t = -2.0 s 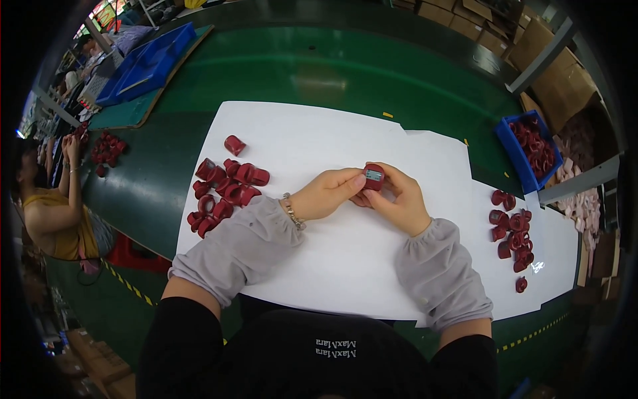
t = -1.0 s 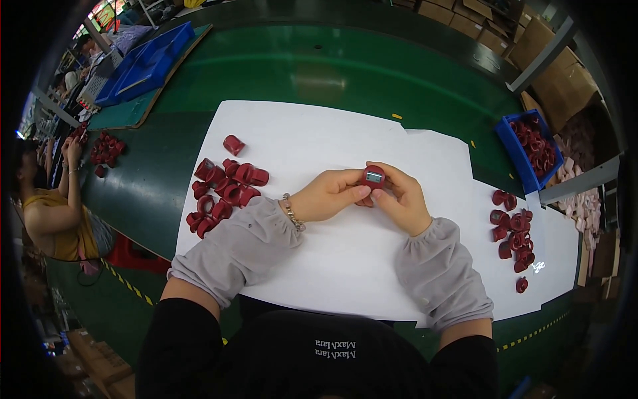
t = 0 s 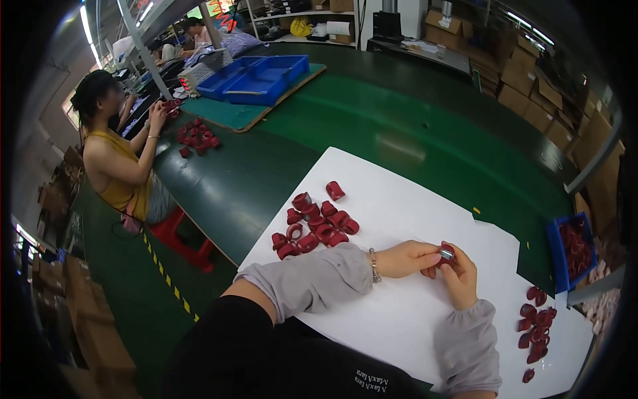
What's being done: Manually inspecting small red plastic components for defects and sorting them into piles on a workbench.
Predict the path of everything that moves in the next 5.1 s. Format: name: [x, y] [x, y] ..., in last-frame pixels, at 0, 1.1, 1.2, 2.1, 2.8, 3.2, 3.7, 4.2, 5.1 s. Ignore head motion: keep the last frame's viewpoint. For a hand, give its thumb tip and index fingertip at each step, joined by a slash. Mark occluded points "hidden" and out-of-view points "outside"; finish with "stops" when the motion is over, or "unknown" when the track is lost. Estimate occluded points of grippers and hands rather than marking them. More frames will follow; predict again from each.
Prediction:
red ring-shaped digital counter: [447, 255] [514, 255] [522, 298] stops
left hand: [438, 257]/[443, 265] [430, 242]/[435, 237] [433, 245]/[437, 241] [439, 257]/[442, 260] [441, 256]/[442, 261] [440, 262]/[440, 265] stops
right hand: [441, 267]/[442, 244] [523, 259]/[516, 250] [525, 268]/[518, 254] [450, 273]/[448, 266] [449, 273]/[446, 266] [452, 272]/[448, 266] [455, 271]/[451, 264] [454, 273]/[450, 268] [452, 273]/[448, 269]

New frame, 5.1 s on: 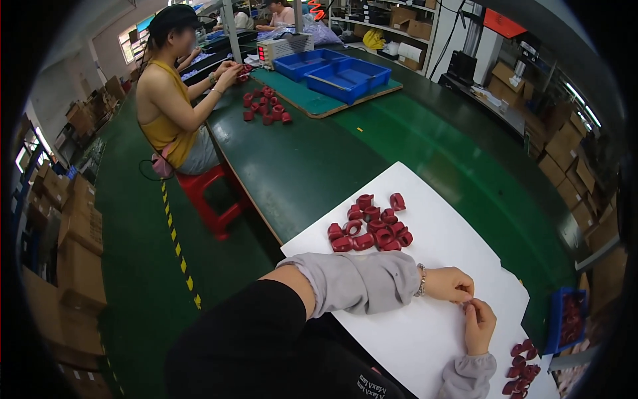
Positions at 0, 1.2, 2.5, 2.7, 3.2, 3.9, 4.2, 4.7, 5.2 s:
left hand: [467, 299]/[466, 299] [468, 299]/[466, 299] [465, 301]/[464, 300] [464, 302]/[464, 302] [462, 301]/[463, 300] [465, 303]/[465, 302] [466, 301]/[465, 300] [466, 304]/[465, 303] [346, 133]/[346, 119]

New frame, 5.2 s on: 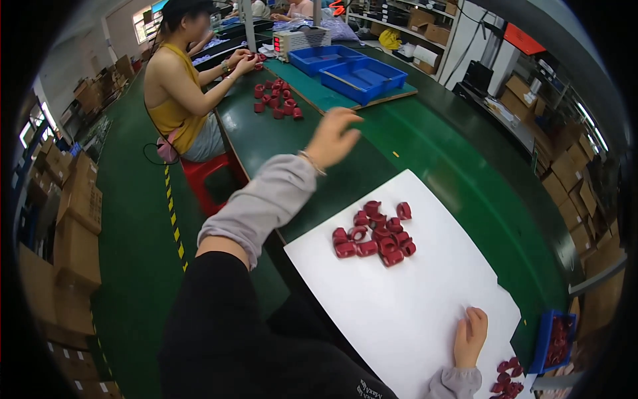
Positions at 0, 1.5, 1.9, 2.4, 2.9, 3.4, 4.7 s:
large bunch of red ring counters: [277, 100] [290, 113] [304, 127] [354, 187] [412, 228] [401, 225] hidden
left hand: [360, 136]/[361, 121] [289, 91]/[286, 89] [301, 108]/[298, 106] [358, 166]/[353, 167] [416, 215]/[413, 198] [325, 114]/[309, 103] [380, 302]/[396, 307]
right hand: [464, 325]/[468, 315] [465, 337]/[474, 322] [462, 329]/[471, 315] [459, 323]/[469, 310] [458, 322]/[468, 308] [455, 324]/[466, 311] [451, 321]/[463, 307]

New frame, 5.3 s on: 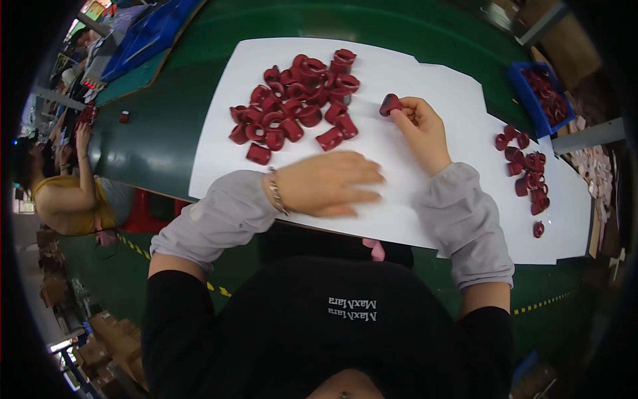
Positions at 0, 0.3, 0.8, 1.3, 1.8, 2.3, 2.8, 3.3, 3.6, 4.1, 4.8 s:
red ring-shaped digital counter: [390, 105] [396, 109] [415, 100] [529, 267] [531, 249] [476, 129] [404, 113] [415, 115] [408, 111] stops
left hand: [350, 210]/[374, 196] [378, 247]/[415, 222] [387, 241]/[420, 217] [377, 246]/[411, 224] [377, 246]/[411, 223] [418, 141]/[422, 150] [399, 103]/[404, 109] [401, 113]/[403, 107] [402, 117]/[408, 107] [403, 122]/[412, 113] [404, 123]/[414, 113]
right hand: [390, 116]/[393, 107] [402, 114]/[404, 104] [423, 111]/[421, 100] [528, 270]/[529, 265] [529, 254]/[529, 250] [483, 145]/[486, 133] [411, 123]/[411, 110] [411, 124]/[414, 108] [409, 130]/[411, 113] [412, 127]/[411, 100] [412, 129]/[410, 100]

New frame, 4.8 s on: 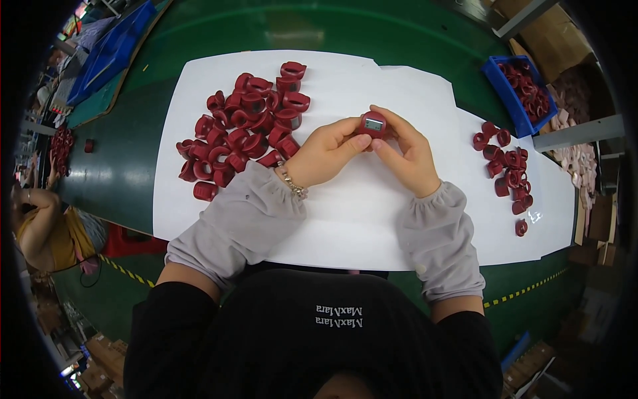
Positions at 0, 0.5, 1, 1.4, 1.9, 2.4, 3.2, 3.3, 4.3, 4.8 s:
red ring-shaped digital counter: [373, 124] [378, 129] [377, 129] [376, 132] [376, 132] [377, 132] [379, 135] [379, 134] hidden hidden
left hand: [365, 139]/[378, 125] [369, 144]/[380, 129] [368, 143]/[380, 129] [368, 147]/[380, 134] [367, 146]/[381, 136] [367, 140]/[382, 133] [367, 143]/[381, 137] [367, 144]/[381, 137] [372, 158]/[375, 150] [376, 153]/[379, 146]
right hand: [375, 144]/[373, 110] [381, 146]/[374, 116] [380, 146]/[375, 116] [377, 152]/[373, 114] [373, 153]/[371, 113] [374, 150]/[373, 119] [373, 152]/[375, 123] [373, 152]/[376, 123] [388, 132]/[383, 124] [400, 119]/[396, 111]

